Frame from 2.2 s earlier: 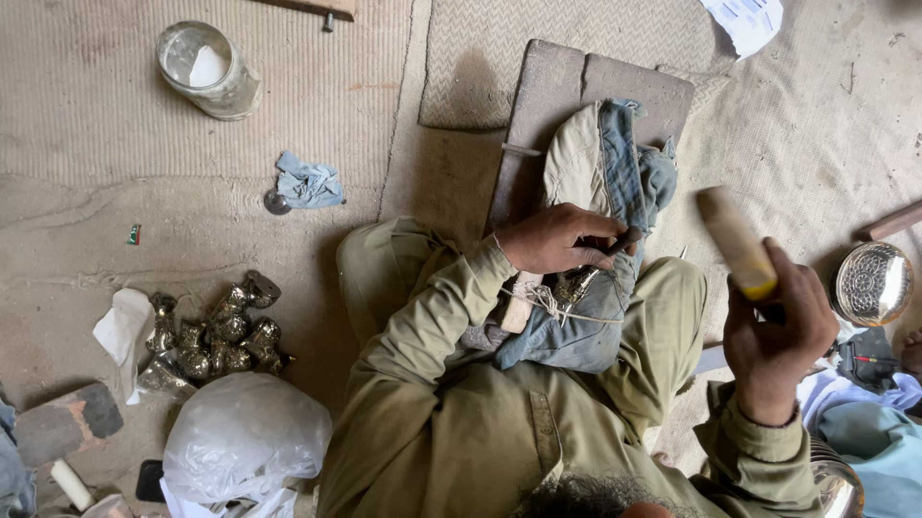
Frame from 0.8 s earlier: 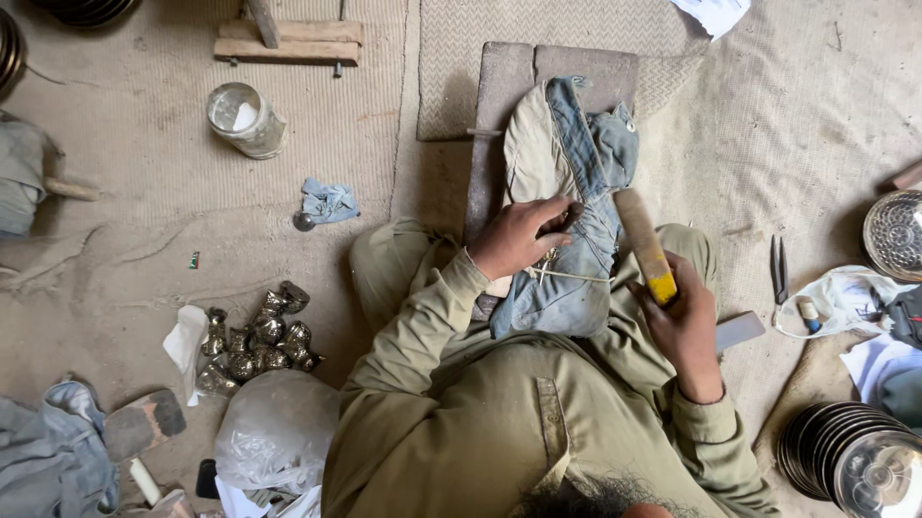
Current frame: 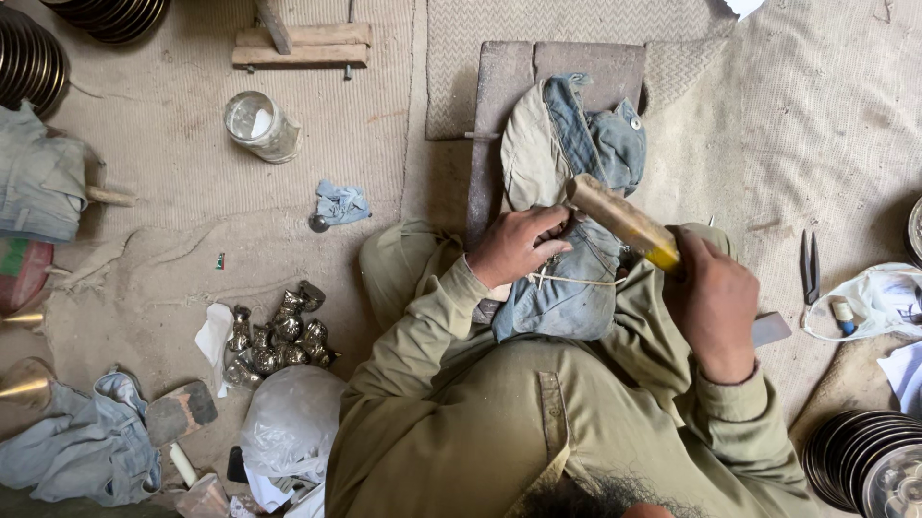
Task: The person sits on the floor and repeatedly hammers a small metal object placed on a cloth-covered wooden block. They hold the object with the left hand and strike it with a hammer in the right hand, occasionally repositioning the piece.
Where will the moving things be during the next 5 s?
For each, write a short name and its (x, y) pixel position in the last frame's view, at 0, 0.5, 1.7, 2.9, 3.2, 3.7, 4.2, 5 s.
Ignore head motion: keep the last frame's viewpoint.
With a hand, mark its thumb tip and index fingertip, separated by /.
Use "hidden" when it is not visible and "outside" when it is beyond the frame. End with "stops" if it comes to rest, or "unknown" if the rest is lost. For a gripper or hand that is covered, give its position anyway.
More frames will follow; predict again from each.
wooden mallet stick with yellow band: (627, 224) (639, 225) (638, 232) (611, 218) (618, 228) (626, 228) (664, 230) (641, 222)
small dark metal chisel: (565, 222) (565, 223) (566, 233) (559, 228) (556, 234) (556, 231) (541, 209) (573, 213)
left hand: (571, 249)/(569, 215) (570, 247)/(569, 216) (564, 254)/(577, 219) (564, 252)/(561, 219) (563, 253)/(569, 212) (557, 254)/(564, 224) (550, 228)/(553, 206) (570, 236)/(578, 197)
right hand: (678, 264)/(672, 232) (681, 259)/(676, 227) (655, 259)/(655, 229) (667, 244)/(652, 219) (666, 251)/(653, 216) (652, 254)/(648, 225) (645, 260)/(658, 248) (665, 254)/(669, 230)

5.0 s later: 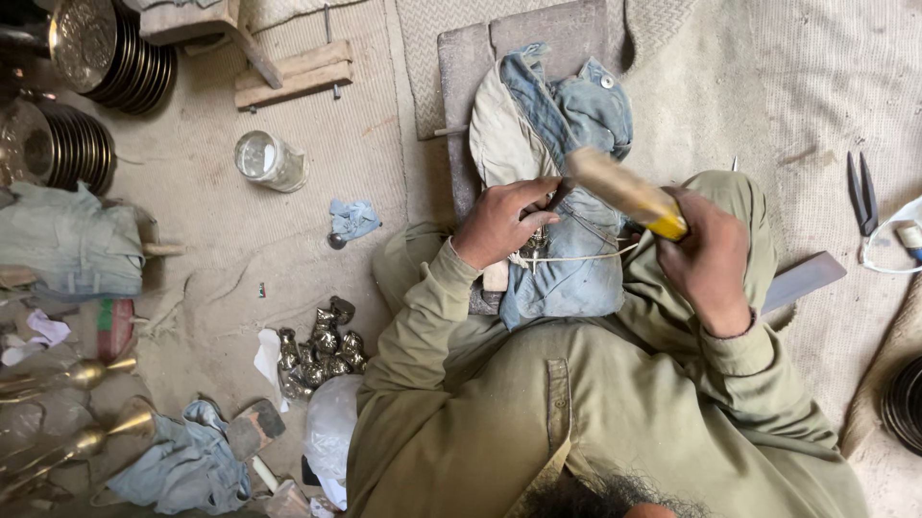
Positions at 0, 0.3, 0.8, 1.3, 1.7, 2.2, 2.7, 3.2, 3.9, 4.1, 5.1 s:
wooden mallet stick with yellow band: (630, 194) (648, 181) (618, 193) (616, 199) (613, 195) (618, 193) (636, 198) (623, 204) (616, 189) (621, 173) (614, 185)
right hand: (661, 226)/(661, 199) (663, 217)/(667, 198) (659, 234)/(658, 206) (659, 231)/(656, 199) (665, 234)/(656, 207) (678, 227)/(668, 200) (667, 235)/(669, 222) (673, 237)/(668, 210) (642, 259)/(663, 207) (649, 234)/(674, 201) (649, 236)/(673, 215)

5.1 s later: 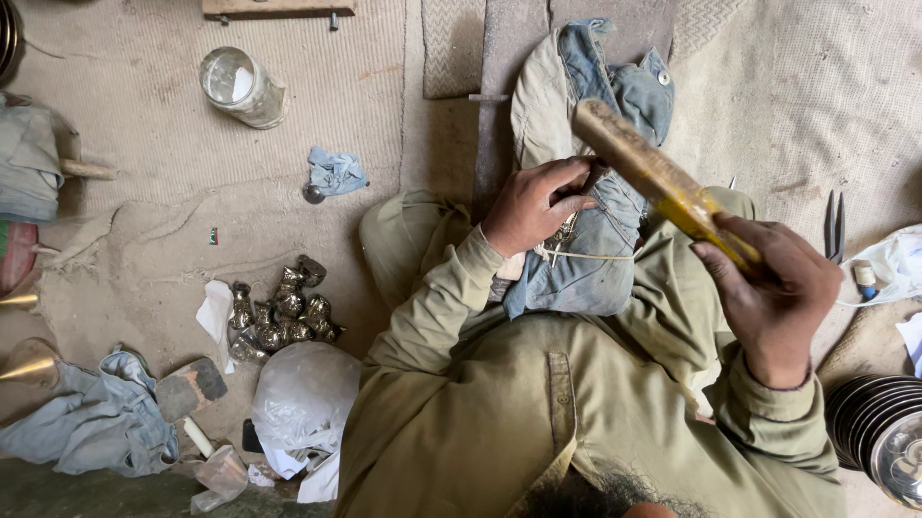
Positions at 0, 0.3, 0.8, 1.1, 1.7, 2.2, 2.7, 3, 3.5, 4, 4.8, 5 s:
wooden mallet stick with yellow band: (667, 184) (683, 171) (660, 183) (675, 172) (659, 187) (676, 170) (669, 173) (674, 180) (675, 165) (675, 158) (652, 165) (656, 162)
right hand: (696, 244)/(725, 226) (710, 243)/(737, 223) (695, 245)/(723, 227) (711, 241)/(737, 225) (695, 243)/(721, 229) (710, 237)/(742, 227) (698, 249)/(725, 236) (711, 248)/(736, 237) (721, 236)/(743, 219) (719, 223)/(740, 211) (690, 218)/(717, 202) (698, 225)/(723, 203)

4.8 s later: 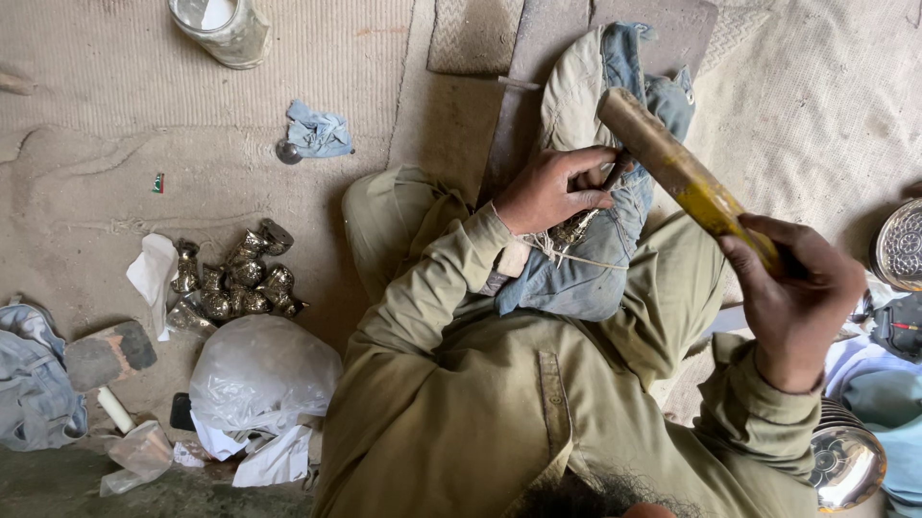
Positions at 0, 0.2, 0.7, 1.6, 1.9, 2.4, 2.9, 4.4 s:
wooden mallet stick with yellow band: (687, 180) (689, 177) (701, 169) (695, 178) (716, 160) (724, 140) (694, 168) (728, 132)
right hand: (717, 237)/(743, 226) (720, 244)/(745, 227) (745, 229)/(761, 219) (731, 235)/(753, 221) (751, 223)/(765, 215) (760, 222)/(777, 219) (730, 212)/(749, 209) (766, 219)/(780, 213)

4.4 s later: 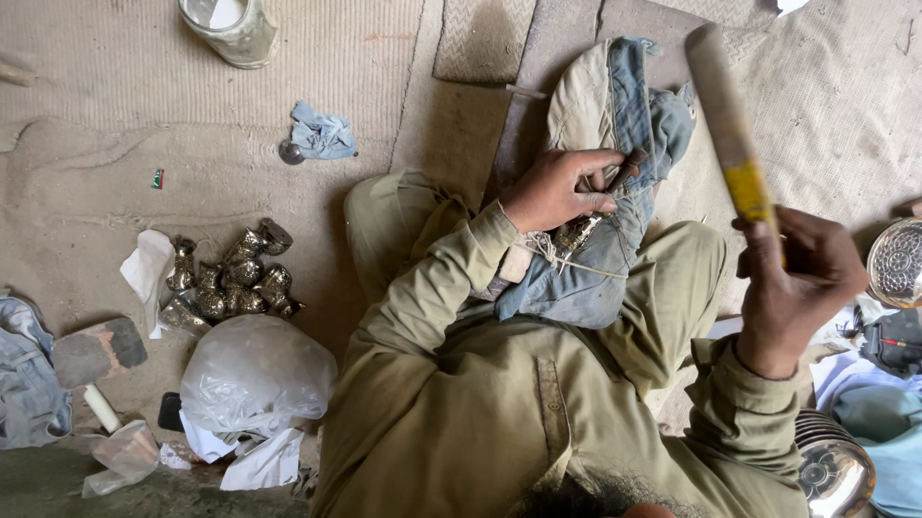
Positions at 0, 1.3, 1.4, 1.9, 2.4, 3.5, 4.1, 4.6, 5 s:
wooden mallet stick with yellow band: (732, 141) (605, 137) (636, 140) (629, 146) (605, 170) (694, 212) (666, 215) (687, 207) (671, 206)
small dark metal chisel: (624, 173) (568, 152) (574, 152) (596, 175) (590, 198) (595, 197) (602, 201) (599, 204) (594, 201)
small engraved brass piece: (578, 232) (571, 215) (575, 221) (580, 231) (583, 240) (566, 253) (556, 264) stops
left hand: (616, 205)/(627, 152) (568, 173)/(577, 140) (570, 174)/(581, 140) (581, 194)/(602, 164) (601, 216)/(592, 204) (601, 224)/(600, 200) (596, 232)/(600, 188) (593, 235)/(597, 189) (591, 232)/(597, 197)
right hand: (767, 225)/(780, 220) (594, 203)/(617, 188) (609, 205)/(631, 194) (597, 220)/(622, 206) (616, 226)/(637, 213) (629, 249)/(641, 235) (685, 253)/(695, 217) (702, 244)/(716, 202) (699, 249)/(707, 206)

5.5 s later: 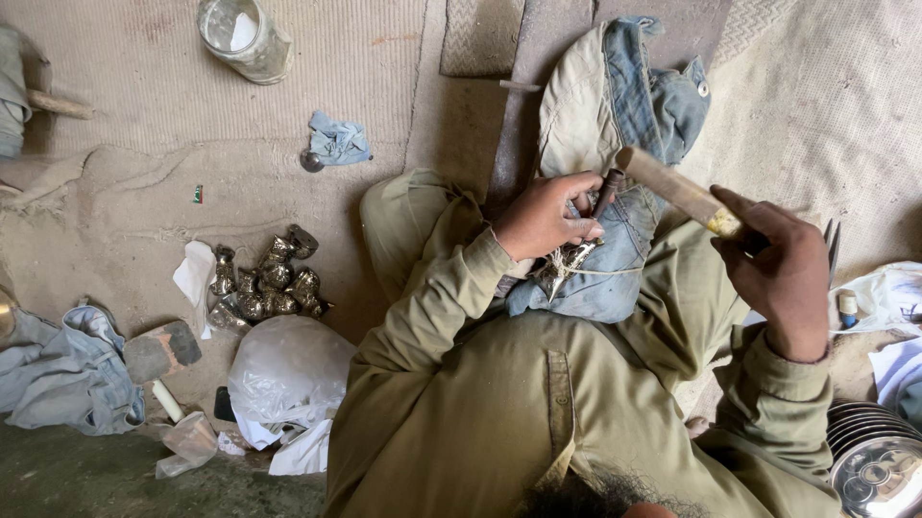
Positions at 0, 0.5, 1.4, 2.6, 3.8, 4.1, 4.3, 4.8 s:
wooden mallet stick with yellow band: (686, 196) (705, 186) (700, 192) (683, 195) (702, 189) (717, 188) (697, 196) (715, 182)
right hand: (717, 235)/(724, 194) (720, 229)/(739, 178) (721, 235)/(728, 189) (722, 240)/(728, 188) (722, 237)/(735, 191) (727, 234)/(754, 181) (718, 241)/(732, 194) (716, 243)/(720, 206)

